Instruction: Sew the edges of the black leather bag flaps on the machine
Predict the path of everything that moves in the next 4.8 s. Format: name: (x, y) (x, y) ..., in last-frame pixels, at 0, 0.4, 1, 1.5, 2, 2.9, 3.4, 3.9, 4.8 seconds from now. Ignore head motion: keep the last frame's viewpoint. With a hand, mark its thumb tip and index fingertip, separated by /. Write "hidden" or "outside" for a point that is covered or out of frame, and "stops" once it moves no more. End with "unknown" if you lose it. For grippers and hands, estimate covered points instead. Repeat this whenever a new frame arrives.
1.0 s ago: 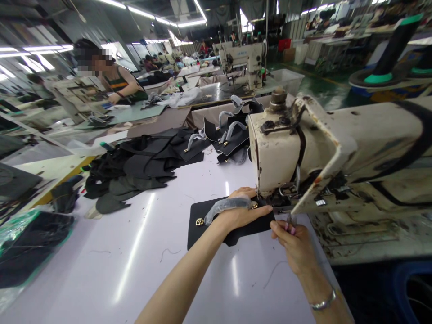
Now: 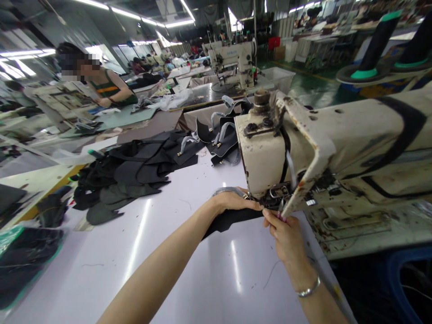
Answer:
black leather bag flap with wrapped handle: (229, 216) (230, 213) (227, 213) (224, 236) (259, 264) (278, 249) (272, 253) (272, 255) (269, 250)
pink thread snips: (281, 216) (278, 218) (271, 215) (273, 217) (282, 217) (287, 211) (287, 224) (290, 226) (295, 230)
right hand: (263, 209)/(265, 219) (261, 207)/(261, 219) (258, 204)/(268, 226) (258, 203)/(257, 216) (259, 208)/(260, 214) (265, 213)/(267, 211) (262, 231)/(263, 228) unknown

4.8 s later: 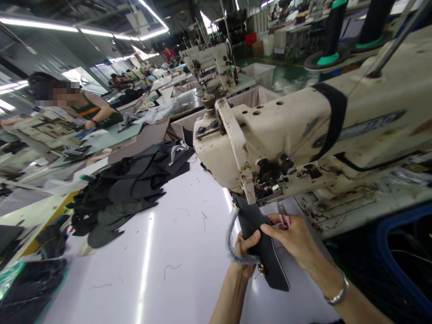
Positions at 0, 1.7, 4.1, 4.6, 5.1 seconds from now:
black leather bag flap with wrapped handle: (262, 239) (256, 223) (235, 206) stops
pink thread snips: (283, 217) (276, 198) (269, 200) stops
right hand: (262, 225)/(260, 222) (256, 200)/(259, 207) (247, 198)/(254, 203) (247, 198)/(251, 207) (247, 198)/(250, 208)

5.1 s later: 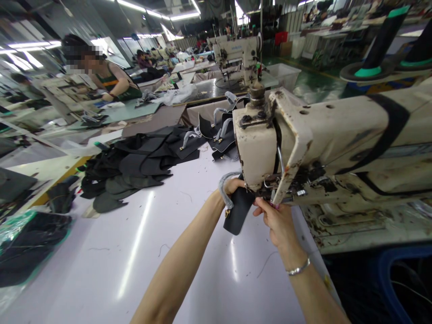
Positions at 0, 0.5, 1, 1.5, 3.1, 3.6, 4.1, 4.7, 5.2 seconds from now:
black leather bag flap with wrapped handle: (242, 199) (243, 206) (248, 207) (248, 205) (258, 213) (259, 212) (256, 209) (252, 206) (250, 201)
pink thread snips: (275, 204) (273, 207) (279, 206) (279, 206) (292, 201) (291, 200) (291, 200) (289, 206) (283, 210)
left hand: (253, 187)/(255, 189) (252, 195)/(256, 193) (255, 197)/(259, 199) (254, 195)/(258, 193) unknown
right hand: (256, 197)/(256, 207) (253, 200)/(254, 210) (254, 206)/(259, 209) (255, 203)/(260, 207) (274, 203)/(280, 210) unknown

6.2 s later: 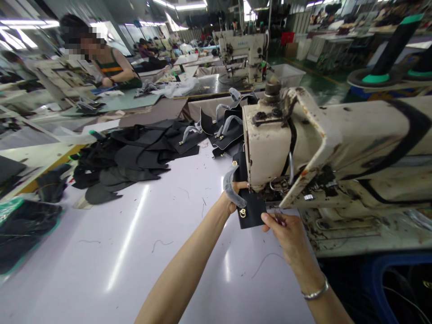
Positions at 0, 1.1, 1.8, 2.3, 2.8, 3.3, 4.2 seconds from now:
black leather bag flap with wrapped handle: (248, 192) (243, 182) (241, 184) (238, 186) (231, 206) (235, 220) (224, 220)
pink thread snips: (278, 219) (272, 212) (266, 214) (265, 211) (271, 210) (274, 216) (279, 212)
left hand: (252, 182)/(255, 181) (250, 180)/(252, 177) (249, 181)/(253, 181) (246, 182)/(250, 182) (234, 203)/(235, 200) (239, 233)/(244, 254) (252, 210)/(254, 197)
right hand: (261, 213)/(264, 230) (256, 203)/(257, 216) (254, 202)/(263, 223) (254, 196)/(254, 214) (256, 198)/(263, 215) (259, 211)/(272, 228) (259, 208)/(264, 218)

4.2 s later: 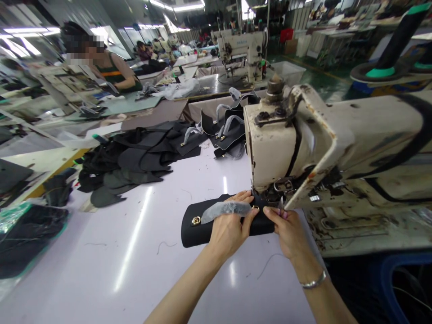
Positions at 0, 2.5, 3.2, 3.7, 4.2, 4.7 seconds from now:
black leather bag flap with wrapped handle: (228, 221) (228, 208) (221, 211) (219, 215) (227, 238) (273, 261)
pink thread snips: (283, 212) (281, 215) (271, 211) (270, 211) (273, 210) (284, 210)
left hand: (256, 210)/(257, 197) (262, 204)/(256, 198) (262, 199)/(257, 206) (260, 195)/(258, 205) (258, 194)/(259, 207) (258, 199)/(267, 207)
right hand: (262, 208)/(268, 218) (264, 202)/(261, 216) (258, 196)/(251, 208) (257, 197)/(251, 207) (258, 198)/(255, 211) (263, 202)/(264, 209)

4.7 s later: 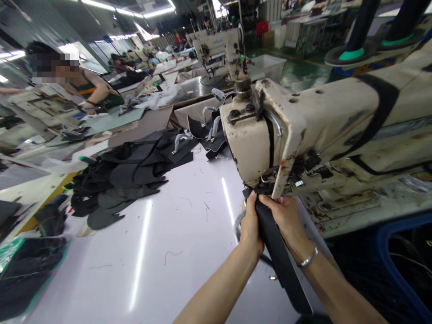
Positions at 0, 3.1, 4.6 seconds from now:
black leather bag flap with wrapped handle: (275, 249) (233, 191) (233, 191)
pink thread snips: (280, 200) hidden (291, 249)
left hand: (255, 193)/(265, 200) (262, 218)/(259, 213) (264, 299)/(269, 284)

